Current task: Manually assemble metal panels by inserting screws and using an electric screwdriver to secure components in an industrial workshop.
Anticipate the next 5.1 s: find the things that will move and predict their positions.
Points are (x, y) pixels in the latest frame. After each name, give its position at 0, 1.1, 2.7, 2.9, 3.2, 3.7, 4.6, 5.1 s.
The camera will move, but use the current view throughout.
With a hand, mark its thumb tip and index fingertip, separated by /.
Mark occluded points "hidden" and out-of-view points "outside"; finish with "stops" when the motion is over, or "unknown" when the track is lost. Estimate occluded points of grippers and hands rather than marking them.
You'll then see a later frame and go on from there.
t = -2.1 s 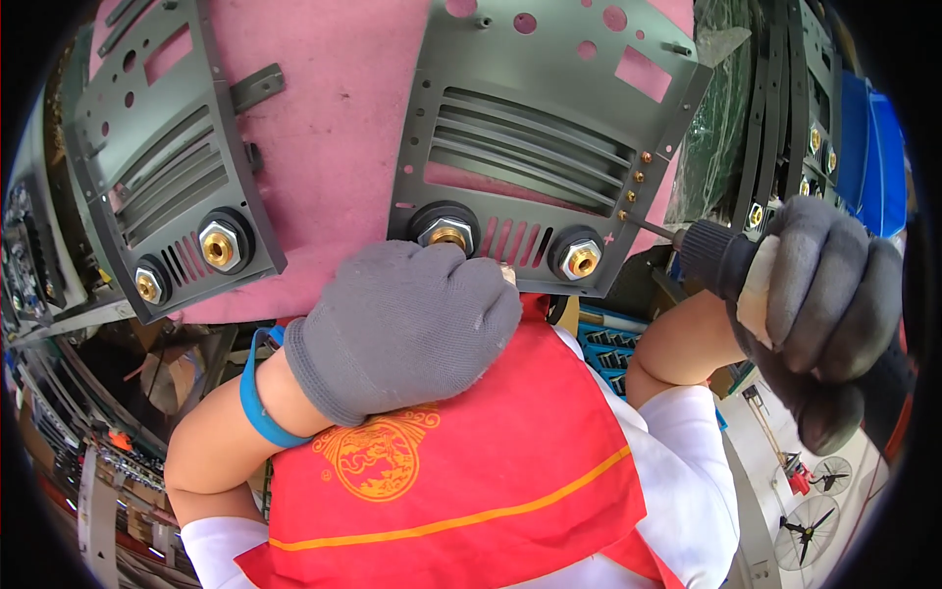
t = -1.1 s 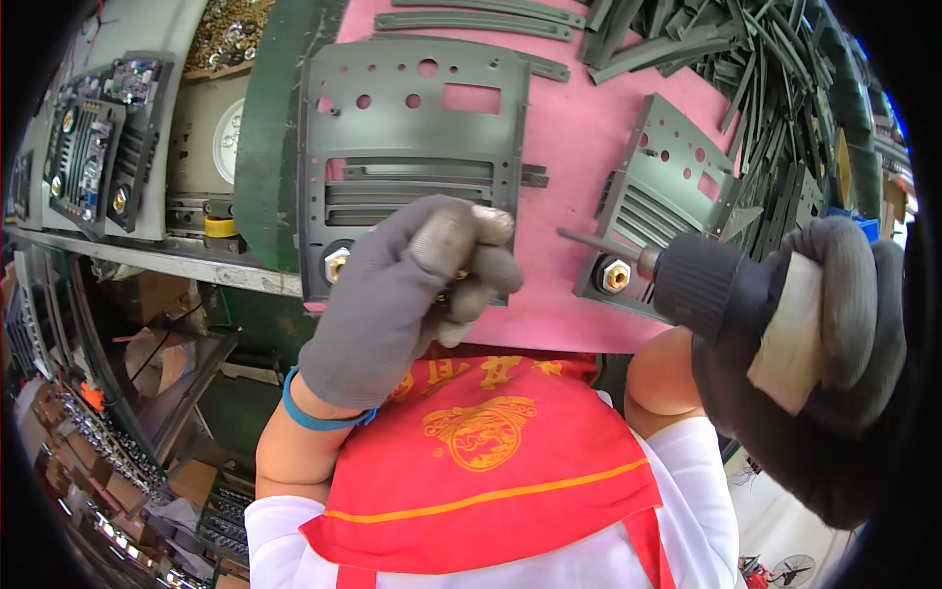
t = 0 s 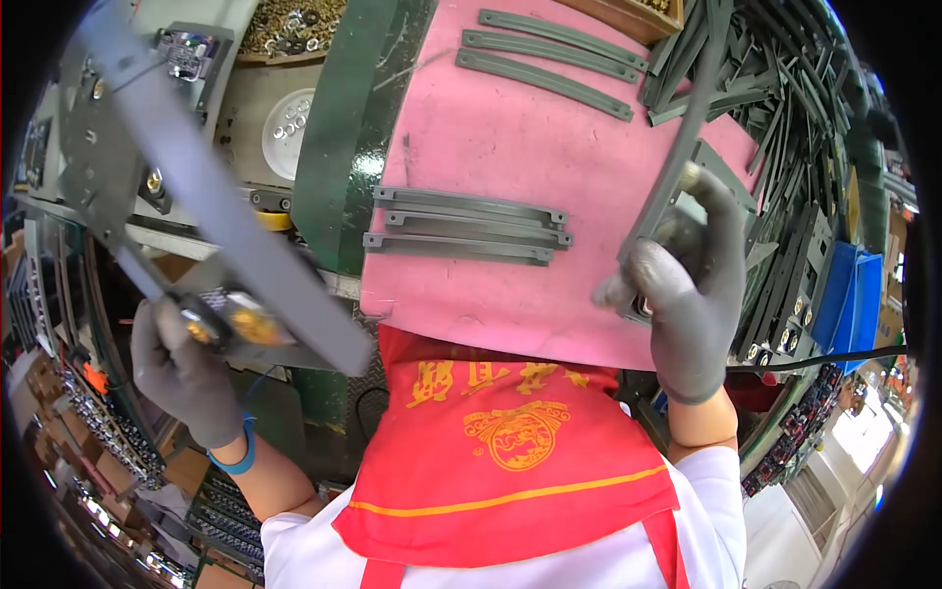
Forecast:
electric screwdriver: hidden hidden (782, 289) (779, 307) (773, 331) (781, 330) (781, 235) (753, 187)
gray metal panel with brass terminals: (184, 199) (252, 163) (499, 178) (499, 178) (499, 178) (499, 178) (488, 201) (488, 195)
curved gray slat: (684, 140) (474, 163) hidden hidden (483, 179) stops
left hand: (163, 301)/(183, 310) (198, 291)/(220, 311) (579, 227)/(593, 208) (589, 232)/(599, 228) (554, 196)/(590, 218) (569, 193)/(623, 249) (455, 333)/(458, 305) (450, 331)/(457, 303)
right hand: (643, 253)/(666, 172) (510, 191)/(503, 176) (868, 298)/(854, 297) unknown

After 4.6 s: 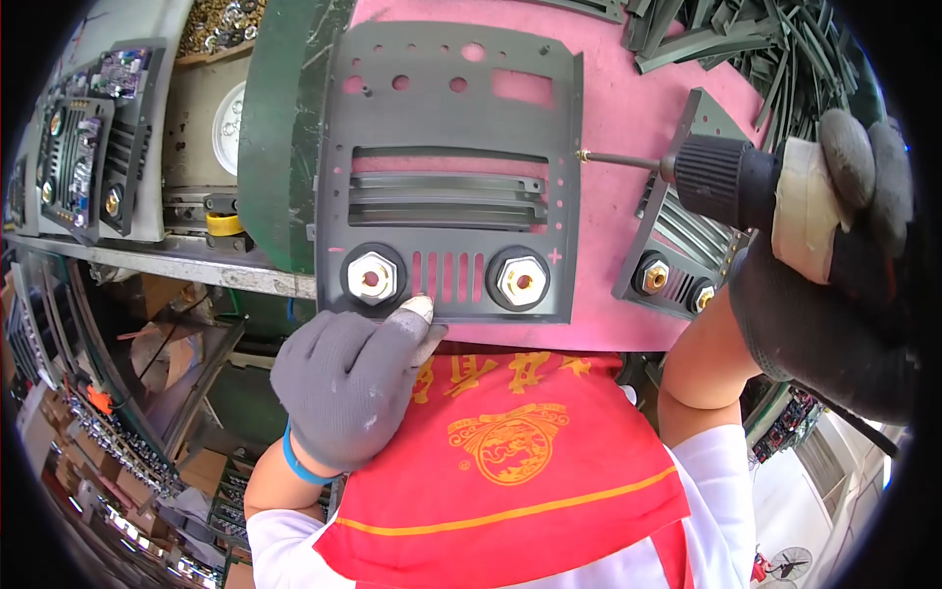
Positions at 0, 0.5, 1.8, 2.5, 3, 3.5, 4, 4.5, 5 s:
electric screwdriver: (795, 199) (762, 144) (796, 198) (801, 317) (785, 339) (760, 240) (722, 198) (691, 199) (788, 321)
gray metal panel with brass terminals: (452, 174) (449, 167) (437, 154) (437, 154) (437, 154) (445, 157) (441, 175) (439, 182) (435, 164)
handful of brass screws: hidden hidden (402, 265) (475, 261) hidden hidden hidden hidden hidden
brass screw: (583, 155) (574, 148) (548, 167) stops
brass screw: hidden hidden hidden hidden (537, 210) (552, 188) (541, 191) stops
left hand: (426, 327)/(422, 299) (421, 326)/(421, 296) (454, 288)/(463, 230) (474, 141)/(543, 205) (462, 184)/(562, 212) (442, 318)/(437, 296) (432, 323)/(427, 301) (433, 331)/(434, 306) (470, 207)/(516, 179)
right hand: (820, 277)/(813, 328) (825, 269)/(817, 316) (859, 312)/(838, 352) (822, 486)/(764, 529) (805, 526)/(749, 554) (838, 449)/(794, 457) (835, 413)/(794, 400) (840, 432)/(803, 406) (817, 525)/(791, 478)

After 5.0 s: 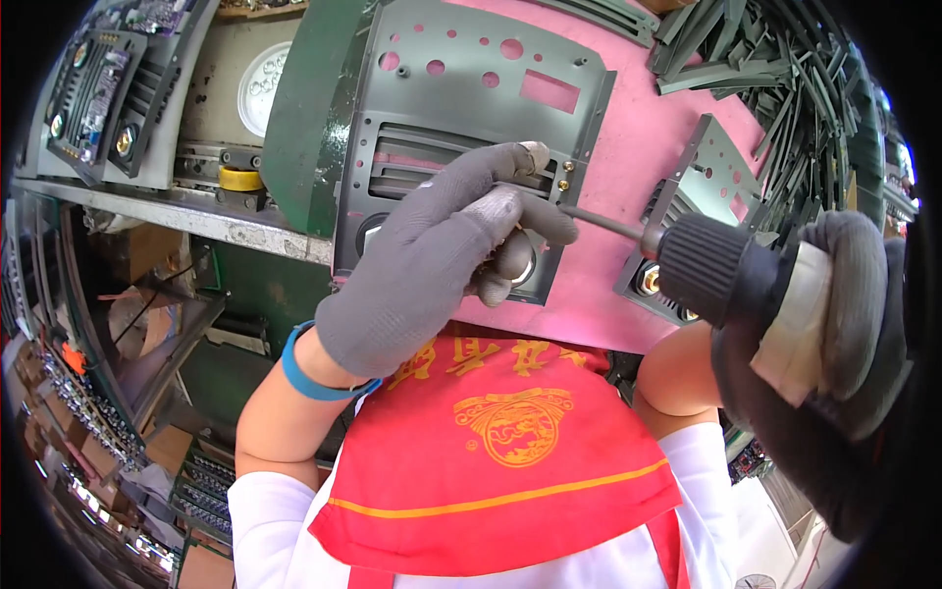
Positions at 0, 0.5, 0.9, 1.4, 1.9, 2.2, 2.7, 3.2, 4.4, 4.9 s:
electric screwdriver: (780, 306) (802, 296) (793, 302) (774, 277) (716, 235) (693, 227) (713, 267) (786, 308) (784, 324) (715, 289)
gray metal panel with brass terminals: (474, 144) (474, 144) (474, 144) (474, 144) (481, 162) (477, 168) (488, 154) (488, 154) (488, 154) (459, 168)
brass screw: hidden hidden hidden (560, 195) (574, 207) (565, 209) (542, 220) stops
left hand: (505, 184)/(542, 169) (517, 122)/(567, 173) (524, 134)/(585, 213) (475, 286)/(465, 228) (442, 306)/(444, 282) (440, 309)/(448, 282) (446, 301)/(459, 269) (516, 163)/(556, 168) (513, 240)/(535, 225) (420, 310)/(427, 282)
right hand: (816, 491)/(791, 442) (817, 503)/(792, 427) (810, 509)/(790, 412) (824, 466)/(799, 363) (825, 371)/(789, 293) (825, 355)/(791, 281) (764, 488)/(790, 400) outside/(816, 492) (843, 521)/(843, 432) (854, 447)/(827, 372)

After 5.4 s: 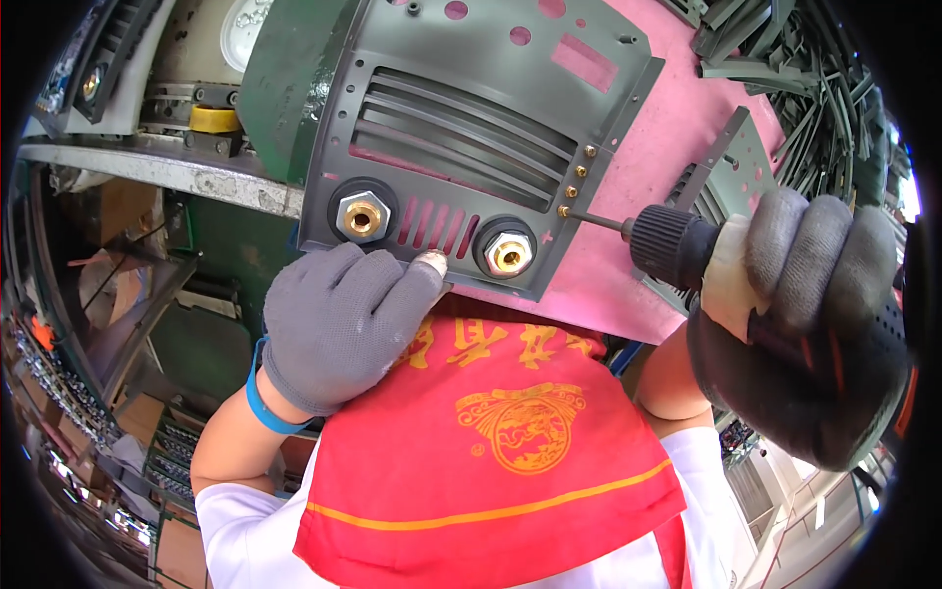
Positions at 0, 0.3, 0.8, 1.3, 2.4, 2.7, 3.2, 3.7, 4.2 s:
electric screwdriver: (733, 272) (708, 292) (817, 309) (804, 326) (806, 354) (814, 355) (810, 307) (771, 205) (657, 131)
gray metal panel with brass terminals: (475, 130) (476, 129) (559, 135) (594, 120) (594, 120) (594, 120) (605, 132) (635, 139) (627, 144)
curved gray slat: (477, 106) (482, 103) (567, 111) (609, 114) (609, 114) (609, 114) (617, 123) (629, 115) (593, 103)
handful of brass screws: hidden hidden hidden (577, 225) (561, 247) (556, 254) hidden hidden hidden
brass screw: (590, 150) (590, 150) (659, 169) (683, 177) (683, 177) (683, 177) hidden hidden hidden
brass screw: (580, 171) (580, 171) (649, 186) hidden hidden hidden hidden hidden hidden
brass screw: (571, 191) (571, 191) (640, 204) hidden hidden hidden hidden hidden hidden
brass screw: (562, 211) (557, 214) (627, 218) (654, 224) hidden hidden hidden hidden hidden
left hand: (413, 289)/(428, 260) (418, 291)/(431, 265) (493, 281)/(502, 271) (626, 146)/(633, 154) (639, 125)/(653, 221) (577, 86)/(637, 203) (490, 182)/(483, 94) (530, 160)/(530, 107) (537, 159)/(530, 109)
right hand: (858, 409)/(837, 335) (778, 505)/(799, 387) (850, 478)/(850, 436) (813, 437)/(812, 440) (867, 281)/(874, 300) (864, 254)/(876, 253) (831, 208)/(844, 185) (762, 194)/(766, 148) unknown

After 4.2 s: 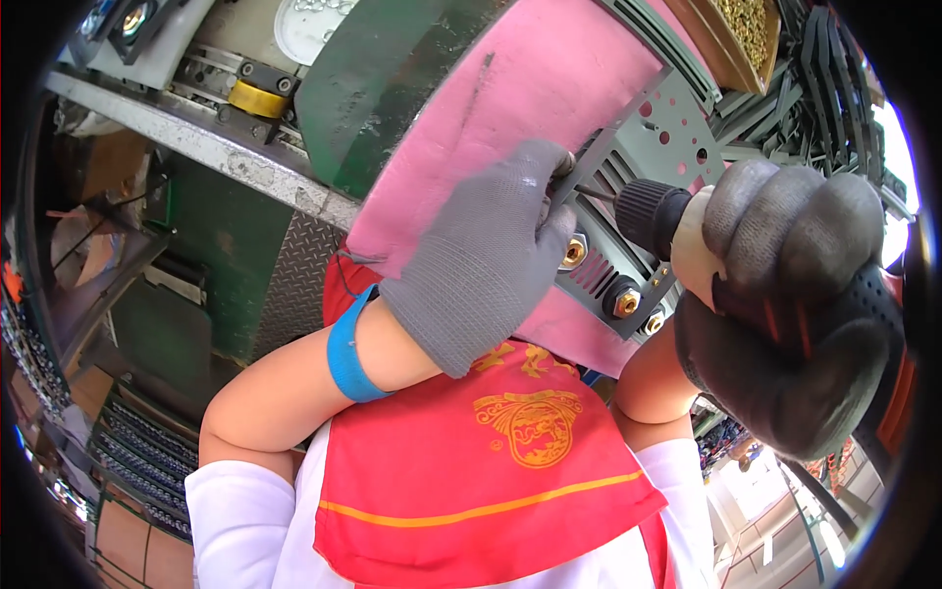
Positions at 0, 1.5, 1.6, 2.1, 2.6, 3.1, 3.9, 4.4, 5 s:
electric screwdriver: (704, 243) (800, 286) (796, 285) (763, 246) (724, 220) (716, 231) (813, 316) (806, 275) (754, 221)
curved gray slat: (617, 171) (651, 195) (650, 195) (642, 194) (623, 171) (650, 199) (650, 199) (650, 199) (641, 188)
left hand: (560, 209)/(560, 163) (571, 193)/(576, 137) (571, 210)/(580, 143) (566, 205)/(573, 153) (568, 206)/(571, 156) (529, 127)/(559, 128) (604, 104)/(604, 191) (594, 157)/(575, 101) (569, 194)/(582, 139)
right hand: (837, 377)/(781, 264) (866, 446)/(873, 398) (866, 444)/(873, 394) (869, 418)/(870, 341) (888, 410)/(874, 317) (877, 412)/(838, 301) (880, 436)/(881, 373) (875, 369)/(878, 292) (873, 339)/(851, 250)

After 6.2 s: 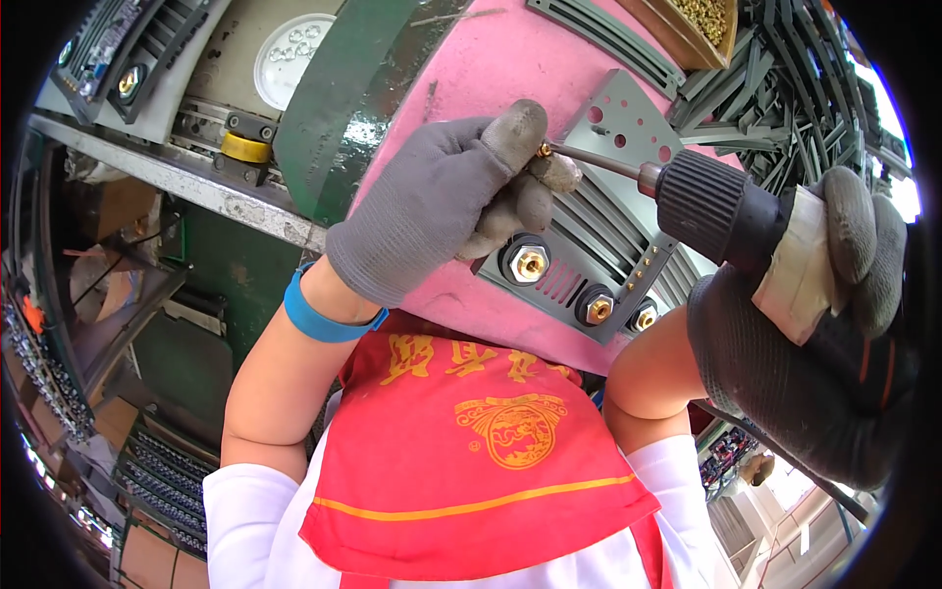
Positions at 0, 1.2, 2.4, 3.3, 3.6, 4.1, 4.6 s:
electric screwdriver: (787, 253) (713, 177) (789, 391) (785, 379) (783, 380) (775, 358) (763, 340)
gray metal panel with brass terminals: (673, 277) (673, 277) (673, 277) (673, 277) (673, 277) (713, 285) (713, 290)
gray metal panel with brass terminals: (595, 203) (604, 205) (497, 125) stops
curved gray slat: (605, 197) (608, 193) (500, 109) stops
left hand: (545, 101)/(561, 191) (545, 197)/(545, 134) (662, 230)/(679, 237) (678, 236)/(670, 292) (690, 263)/(676, 296) (630, 304)/(631, 242) (630, 292)/(635, 254)
right hand: (869, 324)/(810, 212) (891, 241)/(800, 146) (822, 470)/(814, 430) (819, 442)/(809, 396) (814, 446)/(807, 398) (810, 409)/(798, 359) (793, 402)/(777, 348)

